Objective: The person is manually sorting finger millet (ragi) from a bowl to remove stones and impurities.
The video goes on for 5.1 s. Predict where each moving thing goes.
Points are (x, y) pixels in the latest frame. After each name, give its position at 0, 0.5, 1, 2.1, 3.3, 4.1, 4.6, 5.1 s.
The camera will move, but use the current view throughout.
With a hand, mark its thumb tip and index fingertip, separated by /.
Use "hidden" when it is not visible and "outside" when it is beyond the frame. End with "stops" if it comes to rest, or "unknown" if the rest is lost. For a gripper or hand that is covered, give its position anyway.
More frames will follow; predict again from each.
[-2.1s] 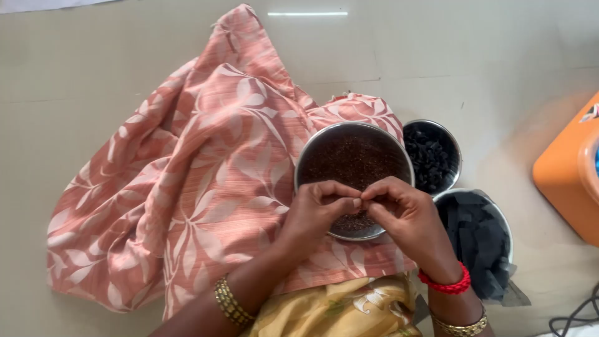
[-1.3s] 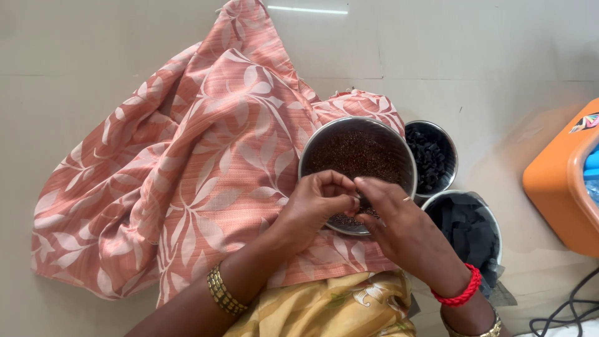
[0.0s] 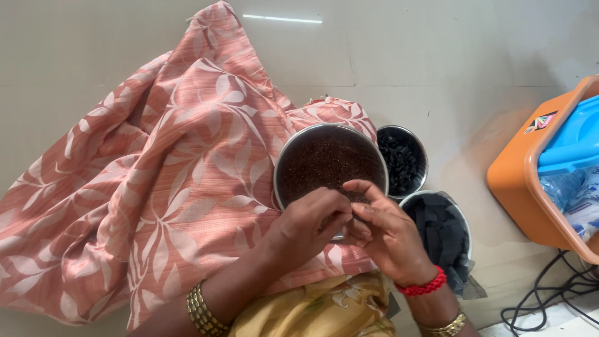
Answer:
small black mesh piece: (351, 214) (339, 216) (354, 215) hidden hidden hidden hidden hidden
small black mesh piece: hidden hidden hidden hidden (345, 184) (322, 198) (331, 202) (332, 204)
left hand: (346, 219)/(342, 212) (337, 212)/(333, 196) (350, 229)/(354, 221) (338, 205)/(341, 189) (342, 195)/(346, 187) (312, 189)/(320, 185) (323, 195)/(334, 192) (325, 195)/(336, 193)
right hand: (362, 204)/(347, 187) (346, 224)/(331, 188) (364, 209)/(353, 187) (430, 172)/(437, 150) (357, 189)/(354, 180) (347, 199)/(344, 191) (346, 204)/(340, 192) (346, 204)/(343, 192)

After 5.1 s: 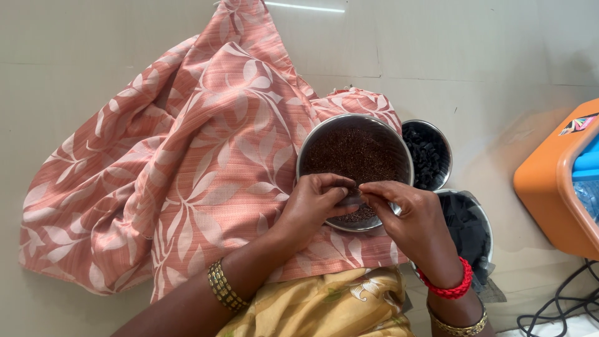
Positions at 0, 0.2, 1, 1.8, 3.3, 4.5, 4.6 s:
small black mesh piece: (351, 198) (351, 197) (358, 194) (362, 193) (368, 190) (365, 195) (364, 195)
left hand: (345, 188)/(356, 186) (345, 189)/(356, 186) (348, 190)/(359, 191) (349, 191)/(354, 188) (362, 197)/(358, 186) stops

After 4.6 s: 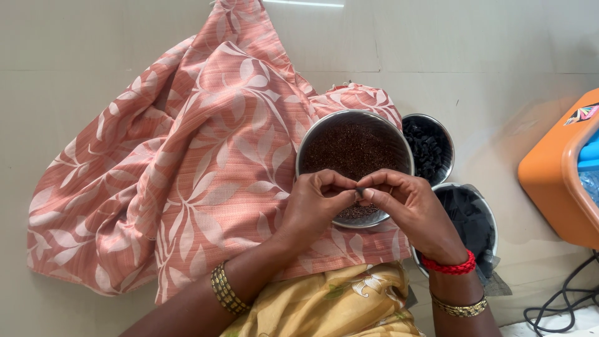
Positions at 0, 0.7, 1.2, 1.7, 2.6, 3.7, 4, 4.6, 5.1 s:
small black mesh piece: (360, 192) (361, 192) (358, 192) (356, 200) (355, 200) (362, 198) (363, 198) (363, 196) (368, 205)
left hand: (356, 193)/(357, 188) (353, 189)/(354, 187) (356, 193)/(353, 187) (354, 199)/(352, 190) (358, 195)/(353, 186) (348, 210)/(344, 194) (360, 205)/(363, 181) (359, 190)/(364, 192) (365, 209)/(368, 200)
right hand: (368, 193)/(360, 189) (368, 194)/(365, 182) (366, 197)/(365, 186) (374, 217)/(360, 198) (365, 215)/(350, 175) (359, 232)/(340, 191) (369, 200)/(363, 175) (369, 200)/(368, 175) (372, 197)/(372, 177)

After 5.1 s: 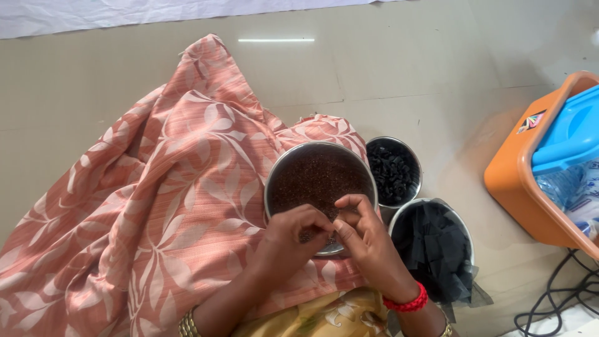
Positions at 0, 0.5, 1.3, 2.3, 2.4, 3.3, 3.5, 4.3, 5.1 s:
small black mesh piece: hidden hidden (451, 196) (300, 218) (303, 215) (311, 219) (312, 219) (312, 219) (318, 217)
left hand: (330, 237)/(332, 228) (322, 222)/(325, 211) (315, 221)/(317, 215) (291, 204)/(295, 200) (293, 206)/(298, 202) (305, 209)/(315, 203) (304, 209)/(315, 202) (306, 209)/(314, 202) (310, 214)/(323, 211)
right hand: (337, 224)/(336, 205) (428, 180)/(430, 170) (461, 198)/(461, 196) (326, 224)/(319, 220) (330, 217)/(324, 211) (327, 220)/(319, 207) (326, 219)/(322, 204) (326, 232)/(319, 213) (330, 218)/(330, 213)

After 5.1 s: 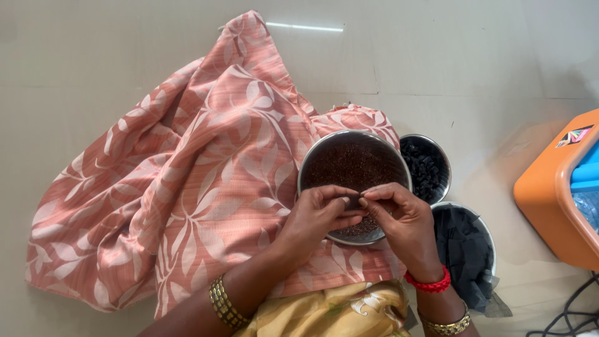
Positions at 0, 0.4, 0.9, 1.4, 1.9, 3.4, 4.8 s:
small black mesh piece: (354, 201) (362, 196) (361, 198) (361, 202) (368, 201) (365, 204) (370, 210)
left hand: (345, 198)/(359, 197) (363, 201)/(362, 191) (347, 199)/(354, 193) (359, 210)/(363, 193) (361, 208)/(361, 182) (362, 208)/(361, 202) (362, 214)/(357, 204)
right hand: (366, 204)/(366, 199) (370, 203)/(370, 196) (371, 204)/(372, 195) (369, 211)/(362, 197) (380, 207)/(373, 200) (371, 211)/(368, 204) (381, 207)/(382, 178)

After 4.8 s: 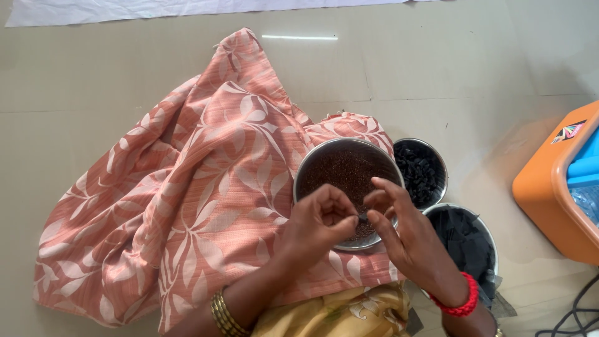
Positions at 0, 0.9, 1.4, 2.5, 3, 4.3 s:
small black mesh piece: hidden hidden hidden hidden (445, 215) (333, 200)
left hand: (355, 222)/(350, 212) (352, 222)/(348, 210) (362, 231)/(363, 222) (367, 236)/(367, 202) (347, 214)/(348, 200) (327, 195)/(332, 192)
right hand: (373, 214)/(373, 185) (360, 238)/(356, 199) (369, 221)/(362, 199) (386, 217)/(385, 191) (446, 214)/(454, 206) (357, 210)/(351, 198)

